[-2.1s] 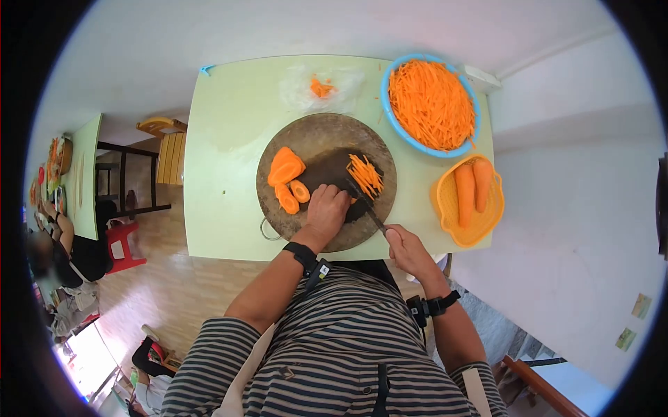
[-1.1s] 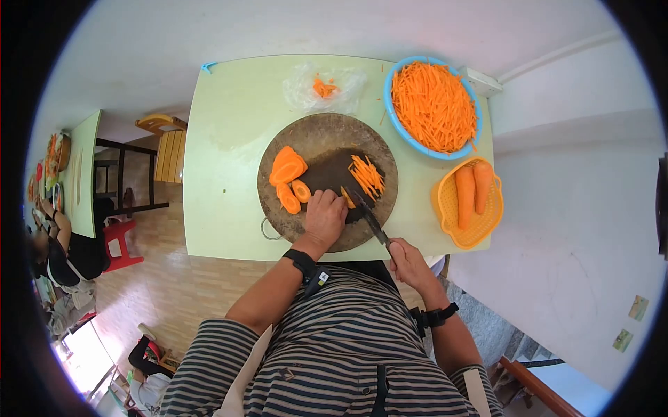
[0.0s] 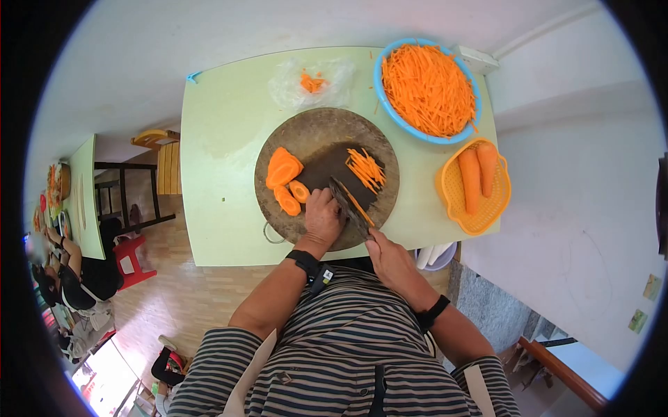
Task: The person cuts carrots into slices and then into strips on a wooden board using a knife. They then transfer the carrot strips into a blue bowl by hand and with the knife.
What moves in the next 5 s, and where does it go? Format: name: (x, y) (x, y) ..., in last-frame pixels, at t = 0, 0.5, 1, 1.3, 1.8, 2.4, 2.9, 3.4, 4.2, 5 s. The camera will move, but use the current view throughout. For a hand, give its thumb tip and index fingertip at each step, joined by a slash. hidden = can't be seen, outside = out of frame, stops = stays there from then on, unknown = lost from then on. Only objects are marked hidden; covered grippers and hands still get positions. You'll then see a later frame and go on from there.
dark-bladed cleaver: (351, 208) (350, 199) (347, 191) (347, 203) (352, 193) (353, 188) (345, 189) (350, 196) (349, 190) (361, 175)
left hand: (342, 209)/(342, 200) (345, 205)/(342, 201) (346, 205)/(344, 200) (344, 207)/(340, 202) (346, 203)/(343, 200) (346, 202)/(343, 197) (344, 202)/(341, 199) (344, 203)/(340, 201) (343, 204)/(340, 201) (323, 201)/(321, 196)
right hand: (370, 242)/(372, 231) (371, 233)/(372, 221) (364, 220)/(366, 211) (368, 236)/(369, 226) (372, 220)/(372, 213) (370, 215)/(371, 208) (365, 216)/(365, 209) (369, 225)/(367, 220) (366, 216)/(366, 211) (382, 194)/(375, 203)

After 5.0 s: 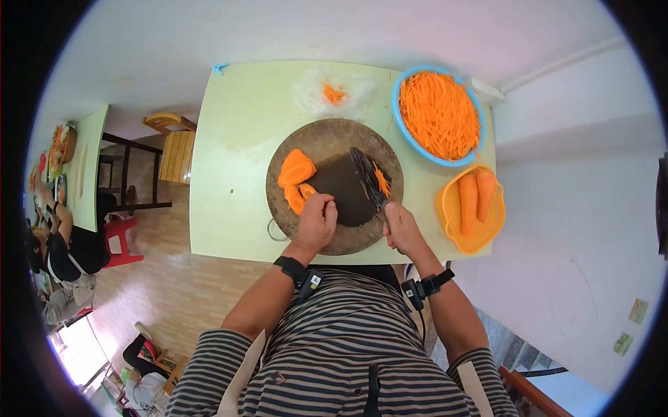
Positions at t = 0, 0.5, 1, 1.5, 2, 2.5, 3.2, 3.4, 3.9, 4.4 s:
dark-bladed cleaver: (371, 185) (373, 185) (364, 212) (366, 211) (367, 210) (374, 195) (371, 213) (370, 215) (370, 215) (362, 196)
small stack of oval carrot slices: (307, 191) (307, 191) (307, 191) (310, 193) (326, 197) (352, 206) (363, 204) (364, 205) (361, 203) (358, 200)
left hand: (332, 204)/(330, 200) (319, 198)/(317, 194) (300, 212)/(293, 202) (316, 205)/(307, 197) (316, 192)/(312, 189) (344, 203)/(342, 196) (358, 213)/(358, 206) stops
right hand: (388, 205)/(380, 213) (394, 203)/(387, 218) (387, 232)/(381, 232) (393, 233)/(386, 235) (397, 227)/(391, 237) (398, 219)/(391, 223) (394, 240)/(393, 231) (392, 244)/(392, 233) (389, 247)/(390, 235) (383, 223)/(383, 216)

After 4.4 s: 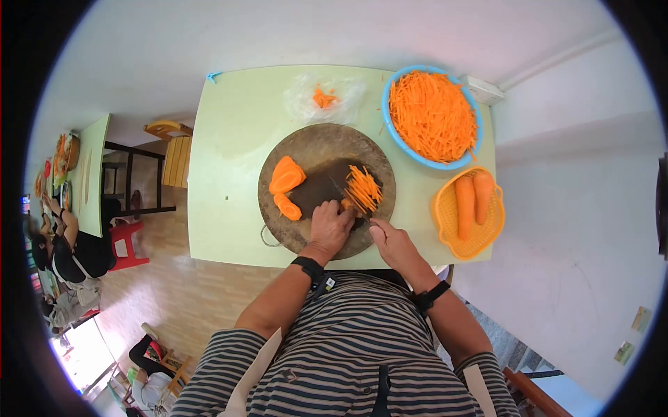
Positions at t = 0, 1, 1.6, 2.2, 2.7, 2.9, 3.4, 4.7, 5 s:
right hand: (372, 230)/(373, 221) (374, 231)/(375, 223) (369, 229)/(371, 221) (367, 229)/(369, 221) (371, 243)/(374, 235) (367, 230)/(369, 223) (373, 241)/(375, 234) (371, 242)/(374, 235) (369, 228)/(370, 222)

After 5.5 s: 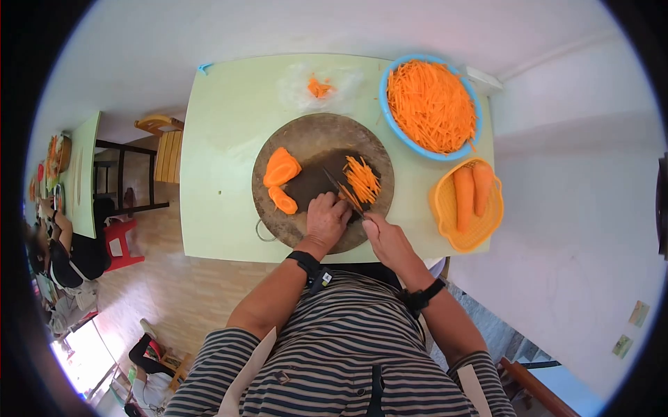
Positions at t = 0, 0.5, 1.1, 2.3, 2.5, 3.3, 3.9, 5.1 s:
right hand: (366, 222)/(367, 216) (373, 235)/(373, 228) (376, 229)/(376, 224) (366, 221)/(367, 216) (371, 228)/(371, 224) (368, 227)/(368, 222) (371, 220)/(370, 216) (370, 237)/(370, 230)

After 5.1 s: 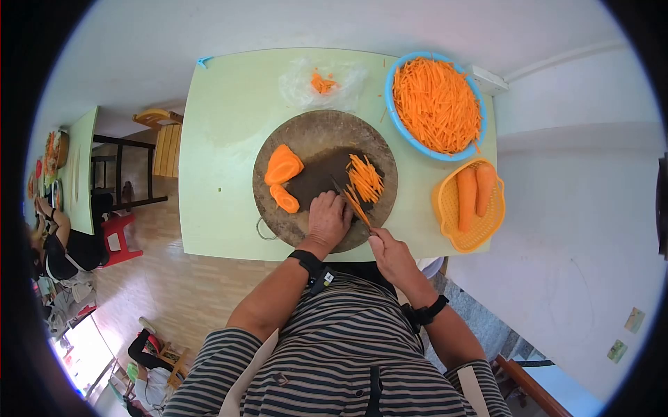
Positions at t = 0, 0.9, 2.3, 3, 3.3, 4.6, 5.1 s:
dark-bladed cleaver: (355, 207) (353, 206) (351, 191) (348, 193) (354, 197) (351, 188) (350, 204)
right hand: (373, 238)/(373, 231) (371, 238)/(371, 230) (367, 220)/(366, 215) (366, 222)/(365, 217) (371, 225)/(369, 223) (366, 218)/(363, 216) (368, 233)/(367, 230)

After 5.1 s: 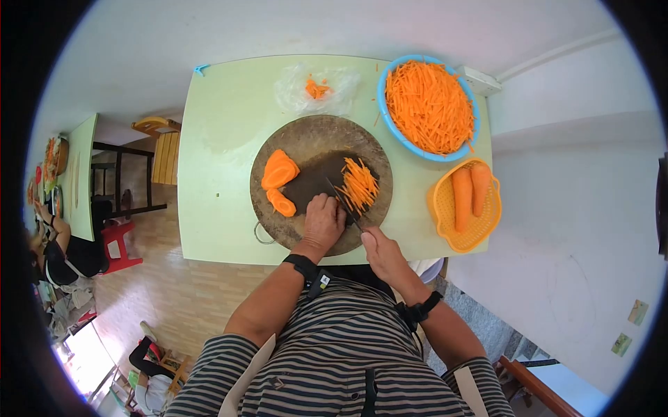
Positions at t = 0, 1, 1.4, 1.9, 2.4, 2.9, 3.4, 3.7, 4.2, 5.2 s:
dark-bladed cleaver: (345, 206) (347, 207) (348, 191) (347, 205) (343, 195) (349, 203) stops
right hand: (364, 234)/(363, 232) (366, 235)/(364, 236) (362, 218)/(359, 219) (367, 233)/(363, 236) (360, 219)/(357, 219) (369, 231)/(363, 234) (368, 234)/(364, 235) (371, 231)/(364, 234) (370, 236)/(364, 237) (374, 232)/(366, 236)

